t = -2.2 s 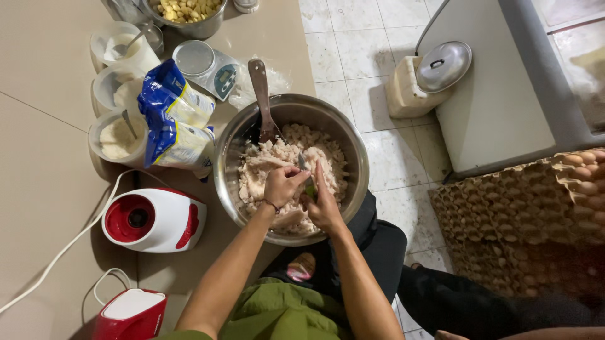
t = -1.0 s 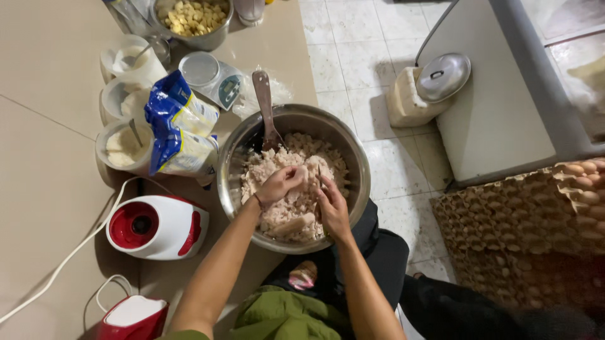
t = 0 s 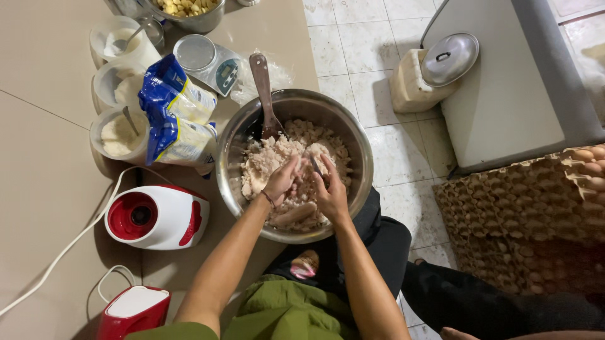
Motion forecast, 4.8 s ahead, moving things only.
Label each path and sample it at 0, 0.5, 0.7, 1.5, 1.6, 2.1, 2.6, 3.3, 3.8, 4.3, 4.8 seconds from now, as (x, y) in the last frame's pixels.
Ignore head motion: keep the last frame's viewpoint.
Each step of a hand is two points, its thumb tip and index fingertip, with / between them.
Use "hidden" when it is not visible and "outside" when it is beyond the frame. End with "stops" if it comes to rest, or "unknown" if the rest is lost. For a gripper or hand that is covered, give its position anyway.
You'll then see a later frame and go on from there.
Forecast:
small green-handled knife: (320, 174) (318, 171) (318, 185) (308, 181) (308, 180) (311, 180) (308, 183) (306, 181) (305, 180) (310, 183) (304, 181)
left hand: (296, 152)/(305, 161) (297, 159)/(299, 169) (292, 152)/(301, 171) (297, 154)/(303, 174) (301, 157)/(306, 173) (307, 154)/(307, 178) (305, 165)/(303, 180) (303, 162)/(308, 177) (302, 165)/(301, 182) (304, 167)/(302, 184) (300, 173)/(301, 180)
right hand: (316, 173)/(321, 152) (317, 173)/(320, 152) (317, 174)/(318, 154) (308, 178)/(310, 152) (308, 180)/(310, 154) (313, 176)/(312, 162) (308, 177)/(308, 158) (305, 179)/(308, 157) (302, 182)/(306, 161) (308, 175)/(309, 166) (305, 179)/(306, 165)

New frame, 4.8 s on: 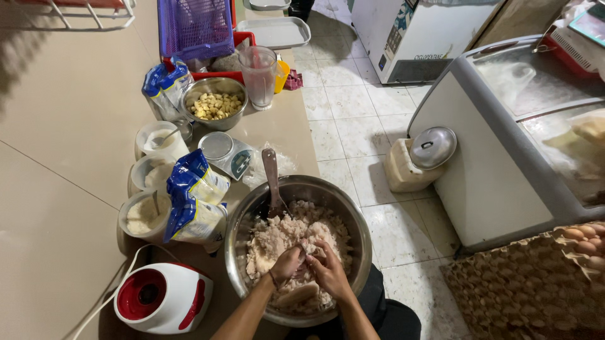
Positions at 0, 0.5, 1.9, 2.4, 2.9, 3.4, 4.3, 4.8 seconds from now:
small green-handled knife: (308, 259) (316, 258) (311, 246) (314, 255) (314, 253) (314, 273) (309, 261) (304, 258)
pale pink piece of raw meat: (307, 248) (316, 249) (298, 249) (282, 239) (296, 260) (296, 261) (294, 259) (295, 253)
left hand: (304, 251)/(305, 258) (314, 247)/(318, 257) (314, 249)/(303, 259) (291, 236)/(289, 243) (303, 255)/(305, 262) (301, 258)/(306, 257) (293, 242)/(295, 254) (298, 245)/(299, 262)
right hand: (308, 257)/(310, 243) (313, 253)/(316, 245) (312, 255)/(307, 252) (314, 261)/(313, 252) (313, 261)/(311, 248) (307, 278)/(306, 264) (310, 255)/(307, 239) (304, 260)/(301, 243)

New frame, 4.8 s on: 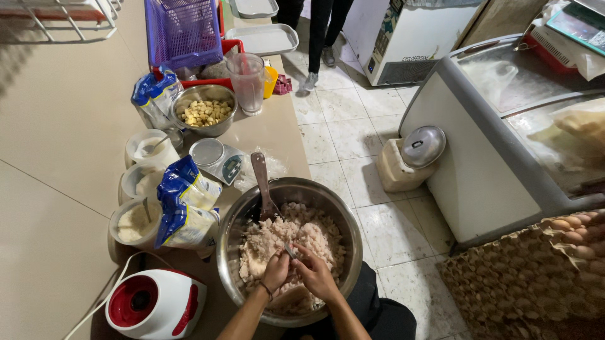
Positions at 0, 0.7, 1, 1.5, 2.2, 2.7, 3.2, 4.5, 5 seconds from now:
small green-handled knife: (294, 258) (296, 258) (292, 258) (292, 258) (297, 260) (301, 256) (300, 265) (302, 264) (306, 263)
pale pink piece of raw meat: (286, 254) (287, 254) (288, 253) (289, 250) (294, 251) (298, 253) (296, 249) (304, 254) (307, 254)
left hand: (290, 246)/(290, 262) (287, 245)/(290, 252) (289, 245)/(293, 253) (289, 243)/(293, 251) (293, 241)/(298, 249) (297, 248)/(298, 267) (295, 239)/(301, 248) (297, 252)/(297, 260) (304, 264)/(308, 262)
right hand: (294, 259)/(291, 243) (297, 259)/(293, 242) (293, 261)/(291, 243) (292, 261)/(291, 243) (296, 259)/(292, 243) (303, 254)/(300, 253) (298, 260)/(294, 246) (302, 258)/(299, 251) (305, 253)/(307, 252)

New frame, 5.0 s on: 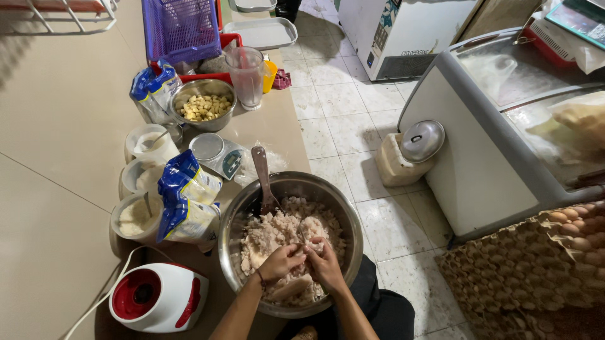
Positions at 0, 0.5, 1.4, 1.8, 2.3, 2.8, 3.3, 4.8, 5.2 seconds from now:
left hand: (306, 257)/(309, 255) (291, 244)/(300, 255) (295, 242)/(296, 260) (299, 245)/(297, 258) (296, 241)/(310, 251) (296, 240)/(305, 255) (301, 243)/(299, 251) (296, 242)/(305, 256) (297, 240)/(301, 256)
right hand: (306, 246)/(308, 245) (303, 250)/(306, 226) (300, 252)/(297, 239) (305, 248)/(304, 246) (300, 253)/(297, 243) (301, 253)/(296, 238) (305, 248)/(307, 245) (304, 252)/(301, 238) (304, 252)/(303, 238)

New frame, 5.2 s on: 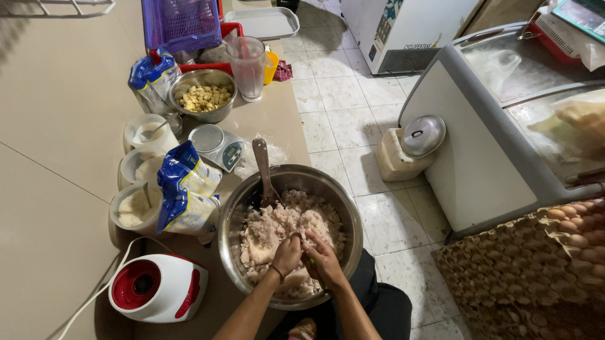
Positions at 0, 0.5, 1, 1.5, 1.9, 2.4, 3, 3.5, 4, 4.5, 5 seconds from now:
small green-handled knife: (308, 258) (311, 253) (307, 242) (305, 255) (304, 259) (303, 258) (301, 258) (299, 257) (296, 255) (299, 239) (296, 239)
pale pink piece of raw meat: (303, 239) (305, 238) (280, 248) (285, 245) (289, 248) (290, 247) (293, 246) (291, 247) (290, 249) (295, 243) (296, 244)
left hand: (297, 233)/(301, 249) (299, 232)/(296, 248) (286, 245)/(292, 251) (293, 237)/(296, 246) (294, 239)/(294, 250) (292, 236)/(295, 245) (292, 239)/(293, 247) (292, 238)/(293, 245) (292, 239)/(294, 251) (298, 241)/(298, 245) (296, 237)/(299, 244)
right hand: (304, 245)/(303, 231) (307, 240)/(304, 230) (302, 231)/(304, 210) (302, 245)/(300, 229) (301, 246)/(301, 236) (300, 245)/(298, 236) (298, 247)/(296, 237) (298, 249)/(297, 236) (298, 248)/(297, 237) (301, 244)/(302, 241) (300, 246)/(302, 238)

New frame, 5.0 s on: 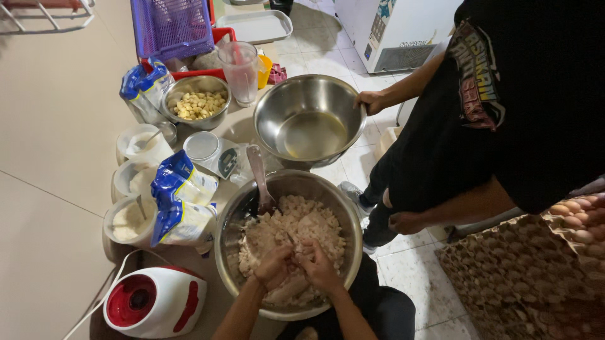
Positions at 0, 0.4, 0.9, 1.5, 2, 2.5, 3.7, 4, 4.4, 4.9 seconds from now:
small green-handled knife: (294, 247) (297, 252) (304, 248) (303, 252) (301, 253) (300, 245) (322, 234) (331, 234) (333, 236) (329, 239)
pale pink piece of raw meat: (294, 252) (289, 252) (298, 255) (293, 248) (286, 238) hidden hidden hidden hidden hidden
left hand: (294, 245)/(297, 252) (278, 237)/(304, 248) (305, 258)/(308, 264) (300, 251)/(295, 262) (294, 232)/(291, 249) (289, 251)/(289, 257) (280, 231)/(270, 222) (301, 250)/(285, 234) (294, 272)/(294, 258) (290, 291)/(291, 282)
right hand: (298, 255)/(300, 247) (296, 262)/(301, 231) (303, 259)/(315, 224) (304, 262)/(313, 226) (303, 267)/(308, 233) (305, 263)/(308, 235) (322, 241)/(326, 224) (332, 241)/(338, 228) (331, 242)/(336, 228) (327, 244)/(331, 232)

